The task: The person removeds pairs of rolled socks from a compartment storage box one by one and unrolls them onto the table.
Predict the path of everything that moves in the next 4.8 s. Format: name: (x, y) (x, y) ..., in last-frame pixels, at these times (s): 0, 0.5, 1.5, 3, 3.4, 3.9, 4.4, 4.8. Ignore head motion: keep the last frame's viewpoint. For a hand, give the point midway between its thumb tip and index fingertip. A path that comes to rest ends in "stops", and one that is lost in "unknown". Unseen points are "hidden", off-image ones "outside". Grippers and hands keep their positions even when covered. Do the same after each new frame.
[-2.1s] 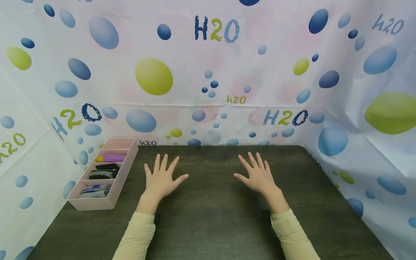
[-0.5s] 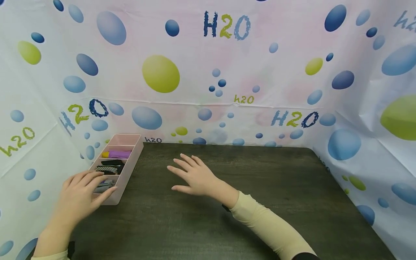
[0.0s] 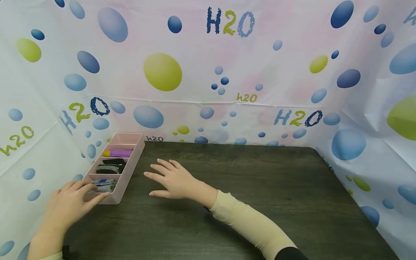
gray sock with blue logo: (105, 186) (105, 186) (105, 186) (99, 185) (98, 185) (99, 182) (95, 172) (108, 164)
gray sock with blue logo: (105, 186) (105, 186) (105, 186) (99, 185) (98, 185) (99, 182) (95, 172) (108, 164)
left hand: (101, 195) (100, 197) (95, 194) stops
right hand: (146, 185) (127, 185) (106, 188) (108, 187) (109, 187) (109, 181) (110, 170) (124, 162)

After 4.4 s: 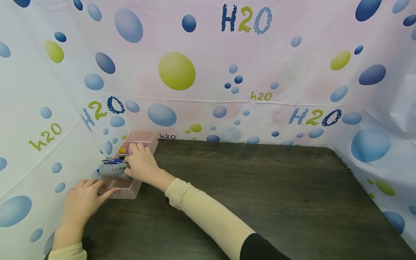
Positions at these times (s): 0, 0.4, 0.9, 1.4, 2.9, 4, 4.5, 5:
gray sock with blue logo: (114, 170) (125, 162) (149, 158) (177, 155) (234, 158) (252, 174) (251, 178) (253, 180)
gray sock with blue logo: (114, 170) (125, 162) (149, 158) (177, 155) (234, 158) (252, 174) (251, 178) (253, 180)
left hand: (111, 190) (111, 190) (110, 191) (111, 191) (157, 172) (223, 159) (243, 171) (248, 176)
right hand: (127, 168) (139, 159) (161, 156) (188, 153) (246, 158) (260, 174) (259, 178) (259, 177)

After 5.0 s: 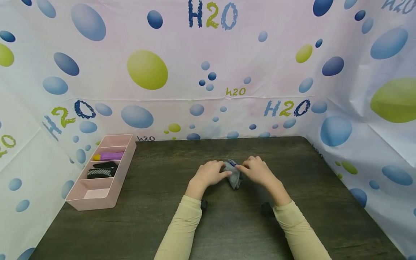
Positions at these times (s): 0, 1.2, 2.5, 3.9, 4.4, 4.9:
gray sock with blue logo: (233, 174) (235, 175) (233, 182) (230, 183) (229, 181) (228, 180)
gray sock with blue logo: (233, 174) (235, 175) (233, 182) (230, 183) (229, 181) (228, 180)
left hand: (228, 170) (233, 169) (235, 173) (239, 164) (234, 156) (232, 151)
right hand: (239, 170) (242, 186) (235, 203) (232, 209) (231, 212) (231, 214)

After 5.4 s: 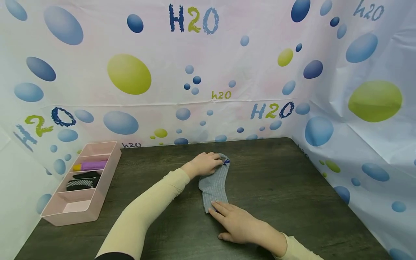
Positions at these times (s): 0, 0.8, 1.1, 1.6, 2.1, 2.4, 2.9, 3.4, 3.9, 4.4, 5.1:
gray sock with blue logo: (214, 185) (214, 185) (214, 185) (213, 183) (213, 183) (213, 183) (214, 182) (216, 181) (228, 176) (243, 175) (261, 176)
gray sock with blue logo: (214, 185) (214, 185) (214, 185) (213, 183) (213, 183) (213, 183) (214, 182) (216, 181) (228, 176) (243, 175) (261, 176)
left hand: (219, 167) (219, 166) (217, 165) (206, 167) (200, 176) (204, 188) (215, 220) (208, 213) (207, 189) (223, 175) (247, 164)
right hand: (213, 224) (214, 226) (214, 224) (220, 212) (226, 190) (225, 177) (223, 168) (234, 175) (249, 191) (255, 203) (267, 208)

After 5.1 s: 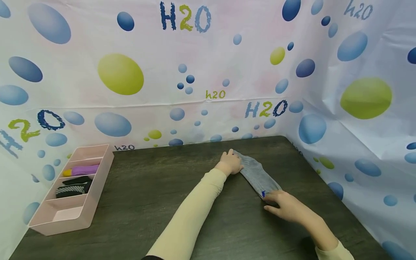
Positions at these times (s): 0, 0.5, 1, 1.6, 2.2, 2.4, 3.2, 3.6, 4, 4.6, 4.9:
gray sock with blue logo: (257, 175) (269, 174) (275, 169) (280, 168) (280, 166) (280, 166) (285, 165) (285, 163) (283, 160) (275, 160) (265, 164)
gray sock with blue logo: (257, 175) (269, 174) (275, 169) (280, 168) hidden hidden hidden hidden hidden (287, 165) (287, 165)
left hand: (243, 164) (256, 162) (264, 158) (269, 156) unknown
right hand: (263, 207) (273, 204) (276, 197) (281, 195) (284, 198) (284, 197) (287, 194) (291, 190) (291, 187) (278, 191) (272, 196)

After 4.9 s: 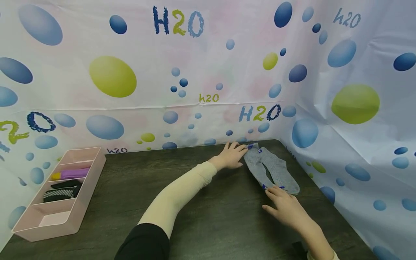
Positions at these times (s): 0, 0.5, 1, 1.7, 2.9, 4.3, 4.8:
left hand: (246, 156) (240, 161) (237, 162) (237, 162) (194, 175) (88, 206) (64, 212)
right hand: (264, 201) (259, 207) (260, 209) (260, 205) (253, 194) (190, 198) (167, 200)

